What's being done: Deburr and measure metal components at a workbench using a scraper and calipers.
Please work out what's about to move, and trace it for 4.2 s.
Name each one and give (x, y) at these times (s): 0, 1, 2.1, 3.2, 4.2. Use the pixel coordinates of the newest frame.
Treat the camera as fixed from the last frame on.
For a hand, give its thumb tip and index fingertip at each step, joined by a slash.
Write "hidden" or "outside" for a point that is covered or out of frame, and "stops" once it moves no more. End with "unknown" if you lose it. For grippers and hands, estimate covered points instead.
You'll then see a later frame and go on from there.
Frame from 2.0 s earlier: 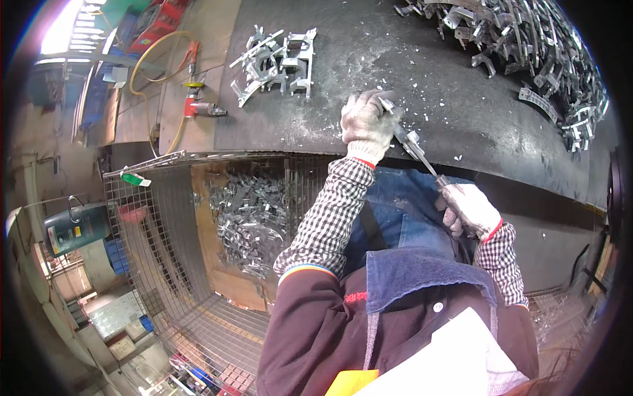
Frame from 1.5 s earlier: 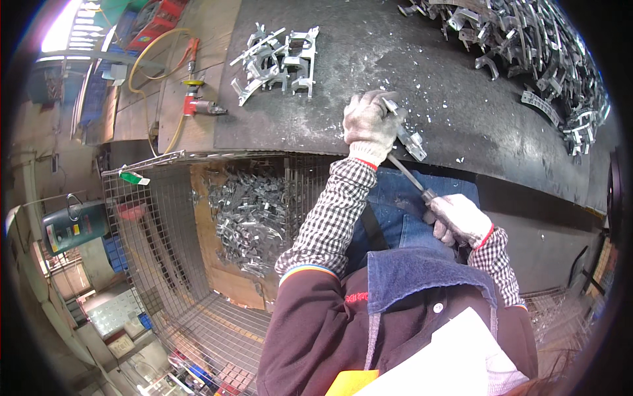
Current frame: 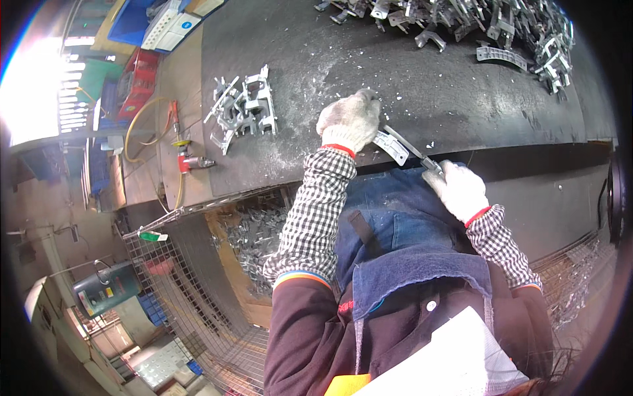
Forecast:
curved silver metal bracket: (384, 143) (369, 157) (399, 129) (383, 119) (370, 125)
metal file scraper with dark handle: (419, 155) (405, 170) (429, 149) (419, 134) (417, 158)
left hand: (373, 104)/(368, 99) (347, 126)/(346, 114) (382, 110)/(382, 108) (366, 118)/(369, 110) (365, 121)/(363, 110)
right hand: (427, 178)/(444, 180) (414, 190)/(434, 173) (429, 169)/(446, 164) (439, 162)/(451, 160) (431, 177)/(447, 176)

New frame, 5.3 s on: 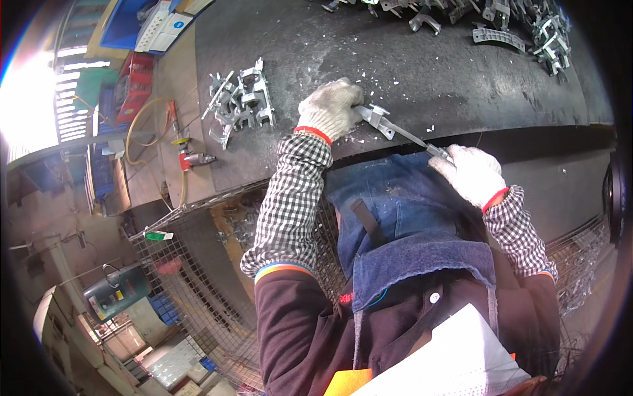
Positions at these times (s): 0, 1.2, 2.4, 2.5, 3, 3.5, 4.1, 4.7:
curved silver metal bracket: (368, 115) (370, 113) (373, 112) (377, 107) (384, 111) (359, 126) (365, 119) (364, 121)
metal file scraper with dark handle: (422, 145) (426, 135) (421, 139) (426, 135) (426, 132) (418, 149) (411, 146) (406, 150)
left hand: (364, 113)/(357, 105) (364, 110)/(358, 100) (362, 111)/(365, 101) (364, 106)/(368, 96) (370, 113)/(373, 104) (349, 124)/(351, 109) (355, 115)/(354, 104) (352, 118)/(352, 105)
right hand: (436, 165)/(451, 161) (435, 157)/(454, 160) (431, 161)/(448, 160) (434, 154)/(449, 154) (433, 147)/(445, 143) (428, 171)/(446, 164) (420, 164)/(441, 163) (415, 169)/(433, 163)

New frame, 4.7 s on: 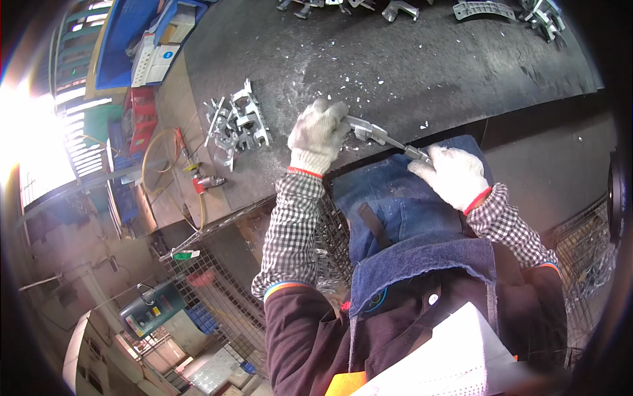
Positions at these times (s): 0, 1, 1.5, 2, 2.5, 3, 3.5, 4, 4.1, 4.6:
curved silver metal bracket: (357, 126) (350, 132) (359, 139) (373, 132) (369, 132) (369, 129) (357, 145) (364, 164) (368, 168) (362, 162)
metal file scraper with dark handle: (405, 148) (404, 156) (401, 153) (406, 145) (409, 146) (407, 157) (422, 128) (419, 141) (426, 136) (420, 167)
left hand: (345, 124)/(343, 111) (341, 132)/(335, 118) (333, 133)/(341, 118) (353, 133)/(355, 117) (353, 132)/(352, 113) (353, 131)/(351, 112) (358, 144)/(360, 130) (363, 162)/(376, 147) (362, 161)/(378, 149) (339, 154)/(359, 150)
right hand: (415, 168)/(434, 158) (419, 163)/(428, 173) (419, 169)/(430, 164) (417, 163)/(438, 158) (421, 157)/(438, 171) (423, 161)/(438, 171) (430, 159)/(434, 172) (436, 164)/(443, 141) (439, 159)/(446, 138) (435, 186)/(450, 171)

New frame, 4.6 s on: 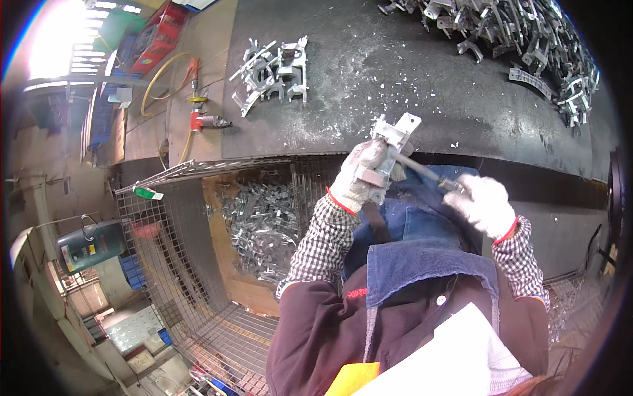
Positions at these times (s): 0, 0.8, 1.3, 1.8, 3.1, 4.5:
curved silver metal bracket: (389, 155) (408, 154) (405, 150) (414, 165) (416, 164) (412, 170)
metal file scraper with dark handle: (437, 179) (427, 206) (456, 156) (442, 164) (440, 174) (465, 154)
left hand: (373, 139)/(388, 144) (404, 136)/(416, 141) (414, 170)/(408, 151) (417, 173)/(413, 158) (420, 171)/(413, 152) (420, 174)/(415, 161)
right hand: (447, 200)/(461, 192) (445, 223)/(447, 228) (462, 175)/(463, 187) (446, 187)/(455, 188) (448, 190)/(451, 204) (467, 172)/(460, 186)

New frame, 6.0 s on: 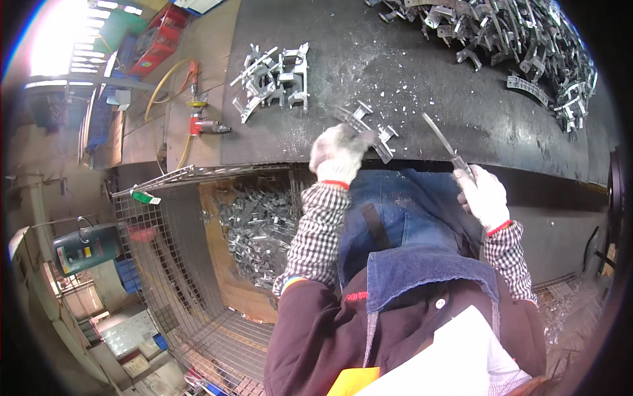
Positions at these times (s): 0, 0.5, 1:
curved silver metal bracket: (366, 132) (386, 141) (401, 144)
left hand: (371, 144)/(360, 140) (397, 140)/(393, 128) (395, 144)/(401, 130)
right hand: (458, 174)/(463, 181) (458, 181)/(460, 185) (463, 188)/(465, 183)

